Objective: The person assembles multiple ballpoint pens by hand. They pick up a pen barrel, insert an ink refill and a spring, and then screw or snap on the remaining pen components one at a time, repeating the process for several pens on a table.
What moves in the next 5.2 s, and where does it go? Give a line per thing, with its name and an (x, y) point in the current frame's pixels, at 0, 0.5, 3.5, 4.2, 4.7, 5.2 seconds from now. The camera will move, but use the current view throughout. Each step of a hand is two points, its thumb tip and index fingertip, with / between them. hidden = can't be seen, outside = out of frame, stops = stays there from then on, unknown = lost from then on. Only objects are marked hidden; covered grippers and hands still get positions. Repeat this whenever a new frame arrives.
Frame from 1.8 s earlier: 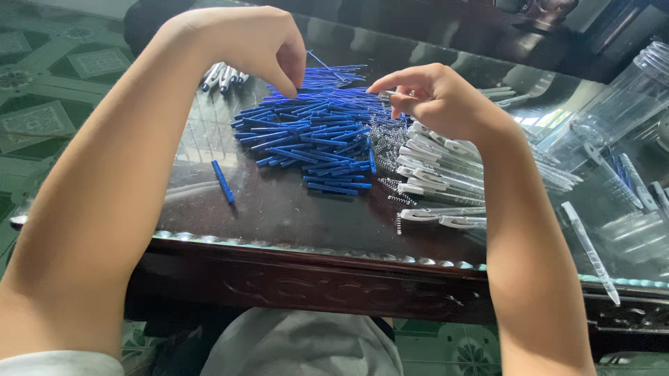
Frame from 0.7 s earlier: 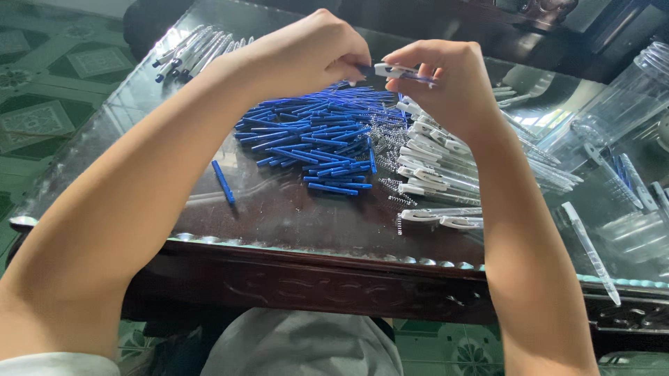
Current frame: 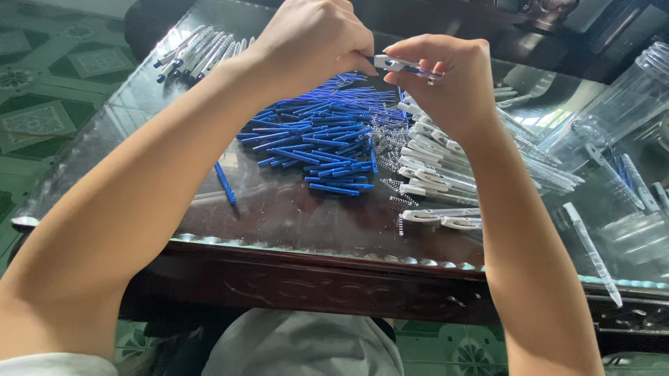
clear pen barrel with white clip: (408, 68) (409, 64) (230, 55) stops
left hand: (373, 65)/(358, 62) (375, 60)/(359, 56) (251, 37)/(225, 28) (383, 138)/(383, 138) (393, 132)/(386, 127) (410, 238)/(407, 226)
right hand: (386, 73)/(388, 56) (383, 69)/(388, 51) (427, 108)/(432, 102) (417, 113)/(426, 116) (417, 112)/(425, 113) (434, 124)/(439, 110)

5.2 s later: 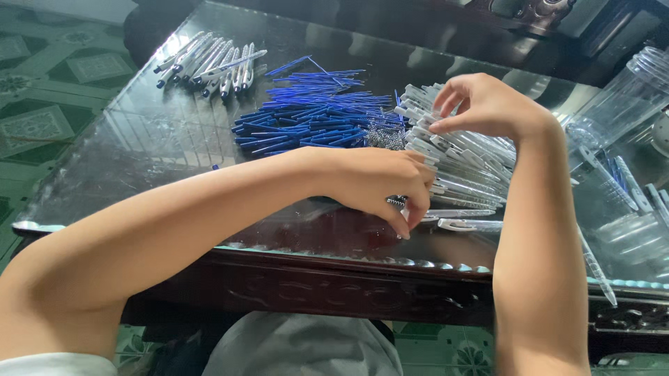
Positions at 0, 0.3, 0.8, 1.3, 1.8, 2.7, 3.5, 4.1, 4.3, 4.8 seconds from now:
clear pen barrel with white clip: hidden hidden (443, 112) (424, 86) (410, 93) (413, 78) (423, 88) (418, 94) stops
small metal spring: (400, 231) (399, 230) (391, 224) (395, 85) hidden hidden hidden hidden hidden hidden
thin blue ink refill: hidden hidden hidden hidden hidden hidden (295, 62) (363, 72) (362, 69) (367, 74)
left hand: (407, 241)/(404, 229) (405, 238)/(395, 223) (393, 228)/(389, 224) (389, 85)/(380, 97) (389, 94)/(390, 79) (271, 78)/(273, 74) (276, 63)/(274, 59) (327, 54)/(323, 57) (324, 50)/(320, 53) (339, 58)/(330, 59)
right hand: (430, 128)/(435, 115) (429, 129)/(429, 116) (426, 111)/(422, 109) (401, 97)/(393, 77) (388, 106)/(388, 68) (403, 77)/(394, 47) (407, 96)/(395, 78) (400, 104)/(388, 82) (398, 104)/(385, 81) (396, 106)/(382, 84)

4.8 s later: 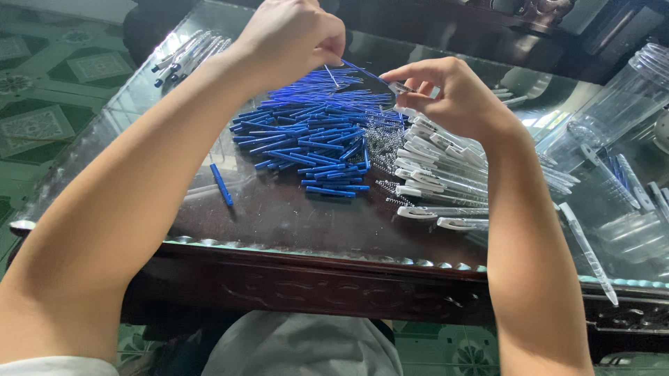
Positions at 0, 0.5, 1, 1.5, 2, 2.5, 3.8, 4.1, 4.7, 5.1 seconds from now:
clear pen barrel with white clip: (413, 93) (421, 90) (419, 88) (408, 95) (408, 100) (408, 102) (407, 78) (403, 75) (401, 75) (393, 81)
thin blue ink refill: (366, 72) (364, 59) (363, 58) (372, 82) hidden hidden hidden hidden hidden hidden
blue pen plunger tube: hidden hidden hidden hidden hidden (316, 103) (364, 67) (365, 68) (363, 68) hidden
left hand: (337, 55)/(329, 57) (327, 42)/(320, 44) (323, 41)/(321, 45) (356, 82)/(348, 61) (310, 116)/(301, 108) (322, 101)/(317, 96) (359, 70)/(348, 69) (365, 68)/(353, 68) (369, 75)/(353, 66) (375, 88)/(358, 77)
right hand: (395, 104)/(380, 81) (400, 100)/(388, 77) (399, 95)/(387, 75) (387, 103)/(373, 84) (392, 111)/(379, 97) (391, 114)/(377, 101) (386, 89)/(388, 71) (383, 87)/(386, 67) (380, 87)/(382, 67) (373, 93)/(374, 67)

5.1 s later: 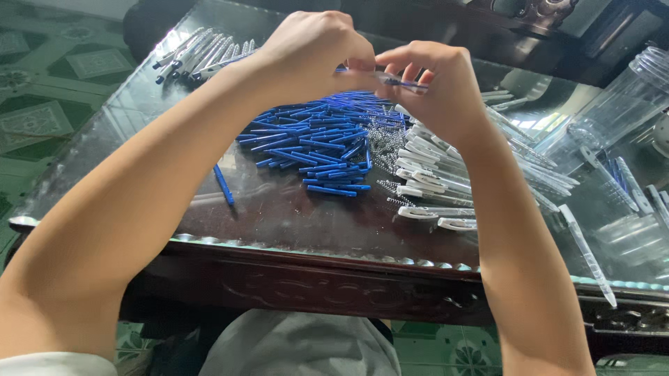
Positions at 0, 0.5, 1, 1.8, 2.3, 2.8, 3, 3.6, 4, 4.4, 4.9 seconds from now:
clear pen barrel with white clip: hidden hidden hidden (441, 120) (426, 101) (419, 111) (419, 111) (418, 88) (415, 67) (417, 72) (419, 91)
small metal spring: hidden hidden hidden hidden (398, 97) (391, 100) (389, 99) (395, 74) hidden hidden hidden
left hand: (377, 88)/(360, 77) (176, 35)/(167, 34) (211, 63)/(176, 48) (381, 138)/(378, 135) (395, 101)/(394, 101) (388, 105)/(387, 110) (389, 99)/(388, 107) (394, 67)/(395, 69) (372, 51)/(382, 37) (302, 82)/(289, 88) (303, 53)/(301, 53)
right hand: (375, 93)/(376, 67) (434, 78)/(441, 57) (435, 109)/(438, 105) (422, 114)/(426, 116) (413, 94)/(406, 94) (406, 107)/(400, 108) (405, 107)/(400, 109) (401, 91)/(399, 84) (413, 63)/(398, 54) (432, 81)/(396, 58) (411, 90)/(393, 87)

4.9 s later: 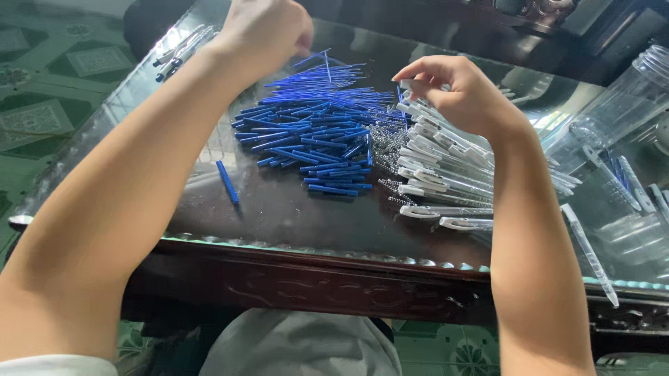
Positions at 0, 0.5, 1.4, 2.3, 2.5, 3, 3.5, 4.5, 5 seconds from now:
clear pen barrel with white clip: (420, 89) (416, 88) (424, 91) (425, 95) (424, 95) (424, 89) (421, 87) (411, 80) (404, 82)
thin blue ink refill: (326, 56) (372, 74) (383, 85) (377, 92) (376, 92) (379, 86) (390, 86) hidden hidden
blue pen plunger tube: hidden hidden hidden (335, 93) (334, 93) (351, 81) (366, 82) (373, 67) (371, 72)
left hand: (303, 50)/(301, 50) (352, 53)/(340, 66) (342, 119)/(333, 112) (340, 99)/(334, 89) (340, 97)/(334, 89) (341, 86)/(339, 79) (355, 88)/(349, 69) (365, 68)/(342, 64) (380, 81)/(348, 64)
right hand: (413, 88)/(394, 85) (417, 88)/(387, 83) (431, 96)/(399, 94) (420, 97)/(397, 99) (419, 95)/(398, 98) (421, 93)/(399, 94) (418, 93)/(392, 91) (394, 92)/(383, 71) (385, 93)/(374, 73)

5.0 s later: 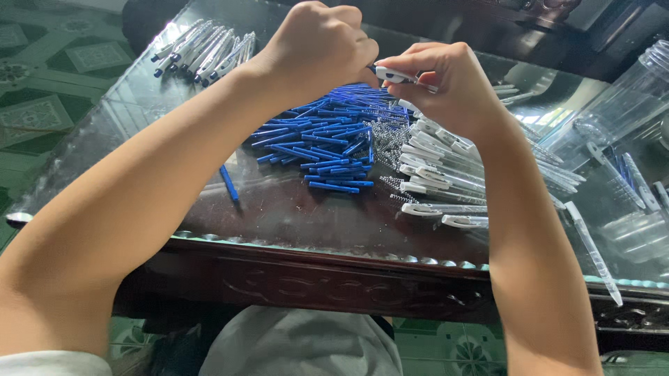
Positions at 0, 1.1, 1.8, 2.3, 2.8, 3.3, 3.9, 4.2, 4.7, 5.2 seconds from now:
clear pen barrel with white clip: (594, 253) (594, 253) (601, 252) (534, 79) (467, 73) (465, 88) (450, 93) (448, 92) (450, 82) (486, 66)
small metal spring: hidden hidden hidden hidden hidden (402, 113) (404, 76) (408, 71) (411, 62) hidden
right hand: (386, 90)/(375, 69) (434, 66)/(430, 47) (582, 236)/(586, 223) (524, 83)/(496, 87) (440, 78)/(445, 92) (433, 86)/(434, 97) (420, 97)/(411, 109) (418, 83)/(410, 104) (420, 68)/(407, 94) (460, 28)/(439, 71)

